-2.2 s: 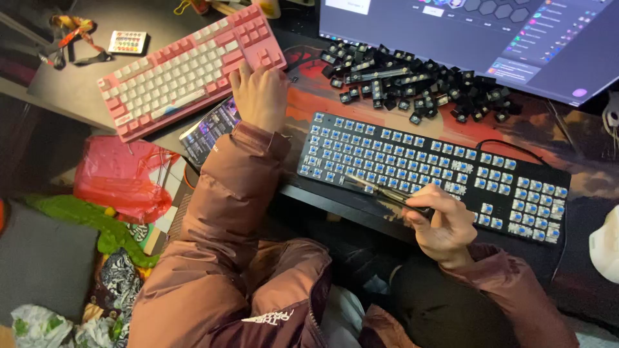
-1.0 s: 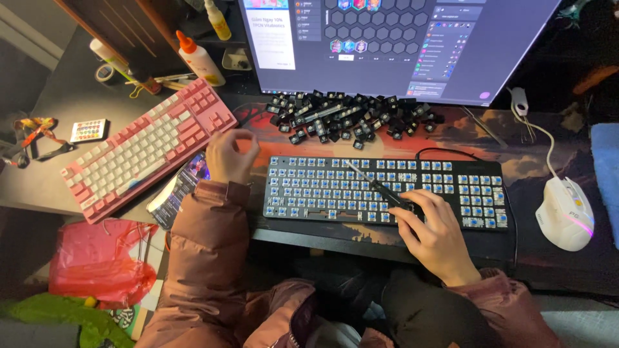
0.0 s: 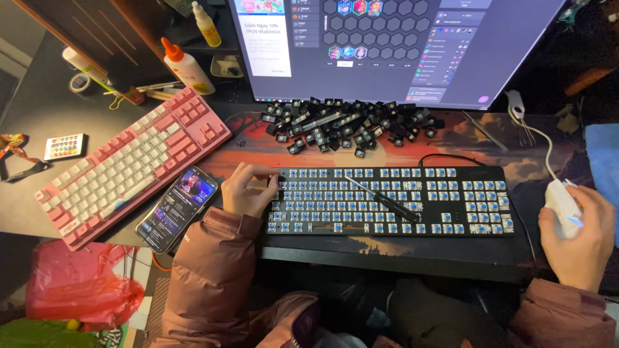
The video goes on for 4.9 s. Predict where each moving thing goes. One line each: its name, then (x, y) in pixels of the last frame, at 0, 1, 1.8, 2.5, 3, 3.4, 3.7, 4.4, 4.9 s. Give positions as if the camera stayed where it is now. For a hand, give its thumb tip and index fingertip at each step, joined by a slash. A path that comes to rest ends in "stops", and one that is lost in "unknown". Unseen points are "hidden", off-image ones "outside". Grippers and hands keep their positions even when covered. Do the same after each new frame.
white wired mouse: (564, 208) (563, 210) (561, 212) (544, 209) (544, 208) (543, 208) (542, 206) (546, 207) (540, 208)
right hand: (551, 209)/(569, 189) (555, 213)/(564, 190) (553, 216)/(560, 195) (536, 213)/(542, 191) (534, 212)/(542, 188) (535, 211)/(541, 188) (534, 209)/(538, 186) (537, 211)/(544, 188) (533, 211)/(538, 188)

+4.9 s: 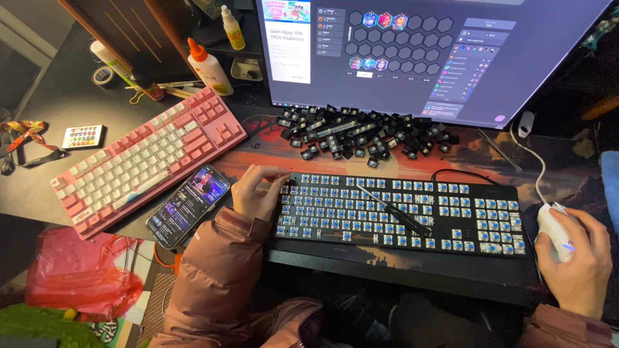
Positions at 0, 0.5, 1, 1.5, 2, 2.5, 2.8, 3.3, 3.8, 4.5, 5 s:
white wired mouse: (555, 231) (566, 230) (567, 228) (563, 231) (559, 232) (569, 230) (569, 229) (557, 229) (557, 229) (557, 230) (562, 231)
right hand: (548, 234)/(555, 211) (558, 231)/(566, 208) (559, 229)/(569, 207) (558, 236)/(564, 211) (552, 236)/(559, 212) (562, 231)/(572, 208) (563, 230)/(573, 208) (550, 234)/(556, 210) (550, 232)/(556, 209) (549, 235)/(557, 208) (556, 236)/(563, 211)

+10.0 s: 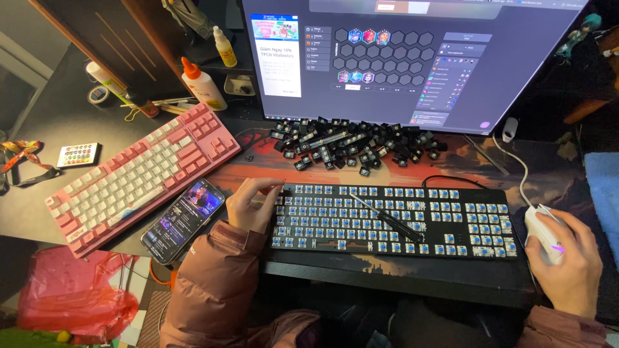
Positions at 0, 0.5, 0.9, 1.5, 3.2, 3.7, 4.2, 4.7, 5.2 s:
white wired mouse: (545, 233) (555, 230) (556, 233) (553, 235) (565, 235) (564, 235) (554, 236) stops
left hand: (278, 184)/(281, 183) (278, 185)/(281, 184) (280, 185)/(283, 185) (282, 186)/(285, 187) (346, 287)/(361, 303) outside (392, 347)/outside (380, 290)/(380, 287) (262, 192)/(267, 189)
right hand: (538, 236)/(541, 215) (548, 232)/(555, 211) (550, 237)/(562, 214) (549, 240)/(554, 213) (559, 239)/(565, 216) (557, 239)/(565, 215) (548, 239)/(552, 215) stops

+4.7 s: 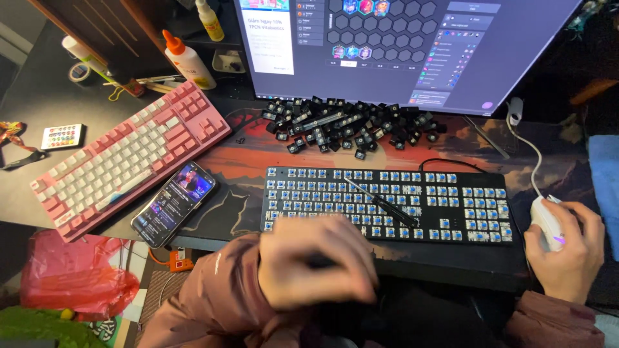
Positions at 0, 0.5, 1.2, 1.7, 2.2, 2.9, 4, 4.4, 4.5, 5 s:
left hand: (362, 284)/(362, 280) (251, 177)/(256, 173) (261, 183)/(262, 178) (260, 183)/(260, 178) (258, 183)/(257, 179) stops
right hand: (542, 227)/(546, 203) (543, 226)/(547, 203) (543, 227)/(547, 201) (542, 225)/(547, 201) (542, 225)/(547, 200) (542, 225)/(546, 201) (545, 220)/(555, 200) (540, 222)/(546, 202) (543, 220)/(549, 201) (547, 218)/(557, 197)

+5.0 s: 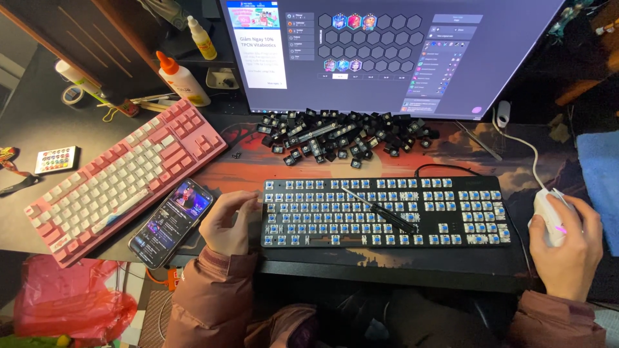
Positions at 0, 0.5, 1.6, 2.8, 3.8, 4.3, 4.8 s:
black-handled screwdriver: (379, 211) (379, 211) (379, 211) (379, 211) (390, 206) (373, 197) (326, 158)
white wired mouse: (550, 217) (550, 217) (550, 217) (538, 227) stops
left hand: (252, 198)/(254, 197) (252, 198)/(253, 197) (252, 199)/(254, 197) (255, 198)/(256, 195) (280, 185)/(279, 186) (280, 185)/(281, 184) (282, 190)/(280, 188)
right hand: (541, 217)/(550, 196) (541, 220)/(550, 196) (540, 220)/(550, 196) (534, 220)/(524, 211) (396, 213)/(400, 203) (378, 203)/(384, 192) (320, 164)/(322, 151)

